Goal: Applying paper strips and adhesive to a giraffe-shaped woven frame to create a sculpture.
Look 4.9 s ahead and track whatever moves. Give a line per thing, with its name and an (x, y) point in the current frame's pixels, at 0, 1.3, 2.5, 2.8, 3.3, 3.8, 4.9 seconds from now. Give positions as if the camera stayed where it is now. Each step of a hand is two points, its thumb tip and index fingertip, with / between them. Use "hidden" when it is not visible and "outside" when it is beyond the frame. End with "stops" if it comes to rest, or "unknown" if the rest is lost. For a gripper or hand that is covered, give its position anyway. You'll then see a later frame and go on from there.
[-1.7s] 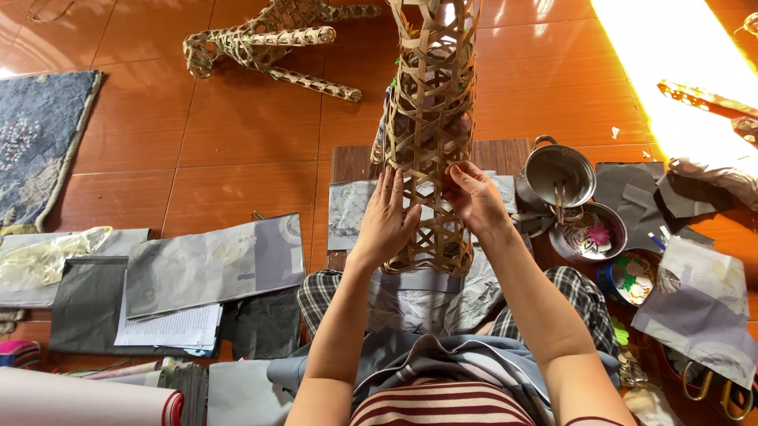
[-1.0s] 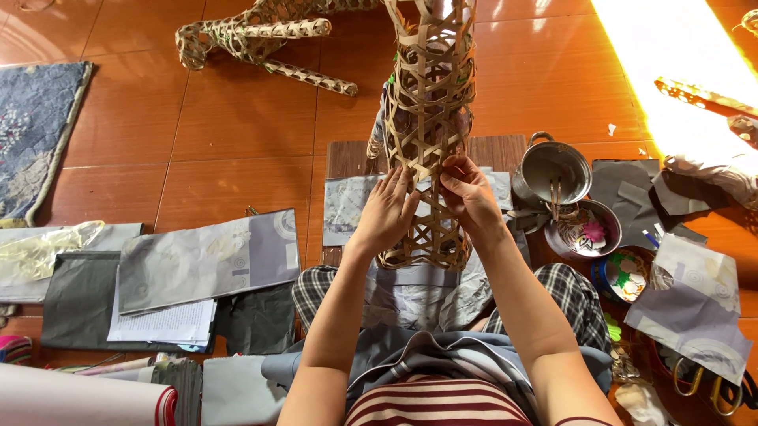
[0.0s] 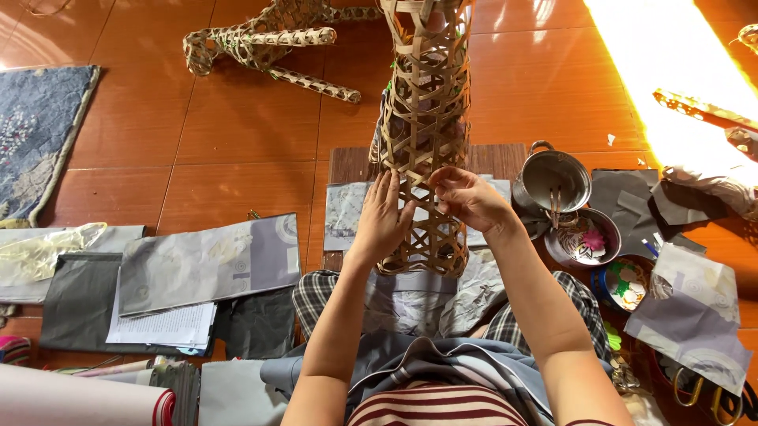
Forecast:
woven bamboo giraffe frame: (424, 124) (437, 136) (434, 141) (423, 135) (438, 103) stops
long grey-purple paper strip: (417, 215) (417, 215) (417, 215) (417, 215) (424, 216) (429, 206) (438, 191)
left hand: (415, 205)/(396, 172) (422, 214)/(395, 173) (398, 259)/(399, 246) (388, 276)/(391, 241) (349, 219)/(332, 221) (350, 213)/(346, 212) (323, 210)/(329, 205)
right hand: (437, 193)/(435, 178) (447, 188)/(438, 187) (451, 273)/(445, 246) (469, 255)/(460, 235) (499, 209)/(505, 213) (492, 197)/(502, 186) (536, 207)/(538, 187)

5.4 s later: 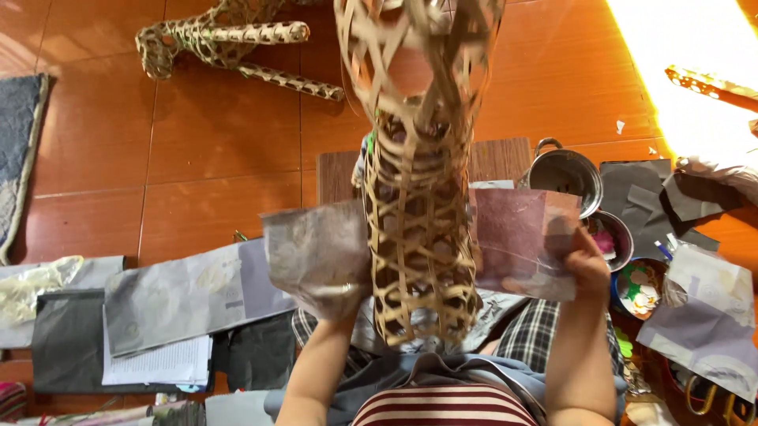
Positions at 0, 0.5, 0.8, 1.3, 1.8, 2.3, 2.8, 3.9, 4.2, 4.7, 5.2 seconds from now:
woven bamboo giraffe frame: (420, 178) (420, 178) (420, 178) (420, 178) (393, 203) (388, 207) (388, 218) (341, 203) (312, 203) (313, 205) (215, 236)
long grey-purple paper strip: (424, 248) (444, 263) (421, 278) (414, 299) (427, 314) (407, 309) (394, 319) (387, 326) (367, 345) (362, 351) (356, 282)
left hand: (307, 249)/(301, 233) (291, 139)/(277, 116) (339, 148)/(321, 119) (381, 279)/(361, 245) (416, 281)/(416, 243) (417, 287)/(386, 233) (403, 285)/(342, 244) (357, 225)/(332, 214) (338, 222)/(315, 214) (339, 219)/(306, 207) (309, 227)/(293, 222)
right hand: (569, 267)/(568, 237) (544, 228)/(529, 207) (499, 218)/(478, 197) (470, 255)/(464, 214) (474, 285)/(438, 231) (432, 303)/(408, 253) (414, 301)/(399, 267) (452, 309)/(446, 303) (445, 313)/(433, 319) (441, 293)/(443, 296) (408, 304)/(404, 298)

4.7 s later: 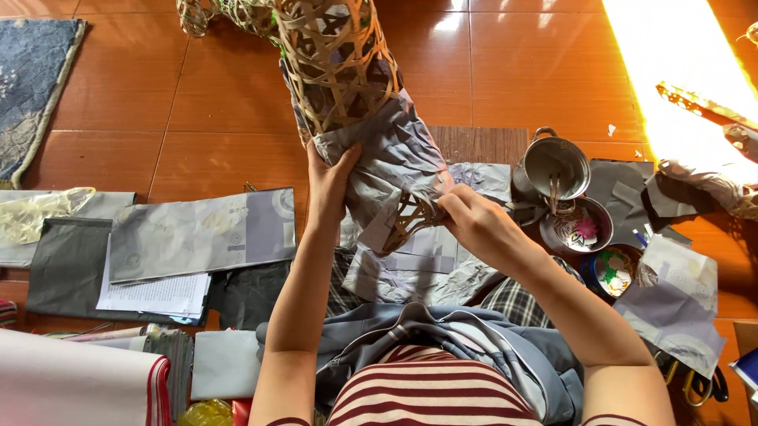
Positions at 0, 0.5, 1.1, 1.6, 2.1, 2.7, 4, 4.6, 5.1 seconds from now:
woven bamboo giraffe frame: (349, 95) (274, 94) (267, 103) (267, 100) (304, 84) (406, 86) (416, 107) (402, 105) (399, 100)
long grey-purple paper strip: (388, 160) (388, 118) (407, 139) (421, 131) (426, 139) (494, 134) (511, 150) (501, 149) (500, 148)
wooden glue brush: (553, 195) (553, 195) (553, 195) (553, 195) (553, 195) (553, 195) (531, 186) (501, 174) (540, 169)
left hand: (360, 138)/(331, 129) (337, 130)/(319, 139) (339, 146)/(322, 153) (343, 144)/(318, 146) (359, 140)/(338, 138) (386, 185)/(375, 171) (490, 142)/(497, 131) (518, 83)/(510, 104) (505, 106)/(500, 108)
right hand: (440, 207)/(442, 206) (412, 203)/(411, 191) (434, 174)/(453, 172) (429, 188)/(435, 186) (482, 212)/(487, 195) (453, 202)/(462, 187) (530, 205)/(529, 202) (535, 219)/(526, 206) (569, 209)/(564, 195)

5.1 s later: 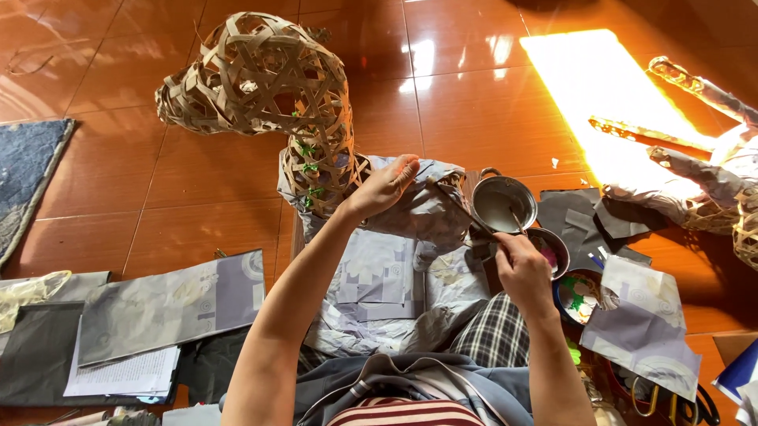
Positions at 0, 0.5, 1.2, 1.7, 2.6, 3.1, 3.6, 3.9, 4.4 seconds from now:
woven bamboo giraffe frame: (326, 168) (325, 166) (332, 170) (332, 172) (337, 171) (349, 181) (352, 178) (345, 172) (346, 167)
wooden glue brush: (468, 213) (521, 230) hidden hidden hidden (500, 231) stops
left hand: (417, 163)/(421, 164) (417, 161)/(421, 165) (413, 231)/(423, 186) (417, 220)/(432, 198) (421, 251)/(416, 204) (331, 281)/(310, 254) (334, 279)/(317, 263) stops
right hand: (500, 247)/(494, 234) (495, 264)/(490, 251) (457, 182)/(444, 157) (445, 189)/(431, 181) (492, 204)/(483, 196) (421, 268)/(431, 257) (412, 271)/(414, 266) (391, 219)/(401, 199) (383, 234)/(390, 205)

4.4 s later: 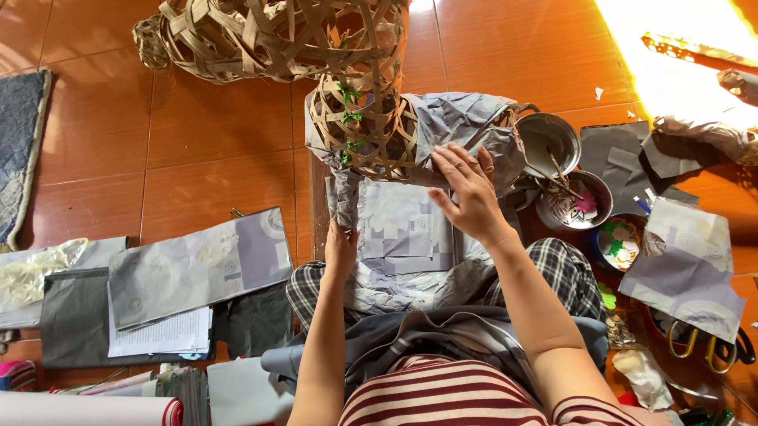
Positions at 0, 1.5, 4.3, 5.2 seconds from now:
woven bamboo giraffe frame: (367, 109) outside hidden hidden
long grey-purple paper strip: (464, 133) outside hidden hidden
wooden glue brush: (554, 181) hidden (540, 159) (495, 200)
grey-purple paper sheet with round notch: (682, 267) (682, 267) (436, 200) (424, 215)
left hand: (358, 232)/(339, 215) (410, 206)/(405, 184) (396, 230)/(389, 222) (395, 225)/(392, 222)
right hand: (427, 191)/(433, 156) (746, 118)/outside (554, 176)/(543, 173) (508, 234)/(501, 215)

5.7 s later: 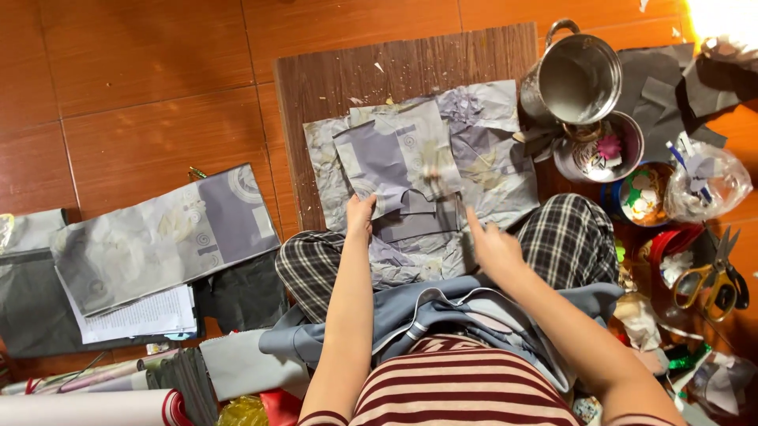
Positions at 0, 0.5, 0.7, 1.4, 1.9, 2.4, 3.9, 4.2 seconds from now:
wooden glue brush: (454, 199) (440, 133) (446, 152) (479, 157) (548, 108) (533, 105) (386, 214) (408, 219)
left hand: (376, 193)/(370, 189) (376, 192)/(368, 186) (375, 197)/(367, 189) (376, 197)/(369, 190) (380, 188)/(374, 185) (363, 183)/(359, 184) (349, 177)/(364, 187) (369, 188)/(369, 188)
right hand: (483, 241)/(470, 211) (464, 173)/(458, 146) (462, 198)/(457, 185) (488, 176)/(490, 167) (551, 144)/(550, 140) (525, 148)/(519, 137) (423, 244)/(404, 222) (450, 254)/(430, 231)

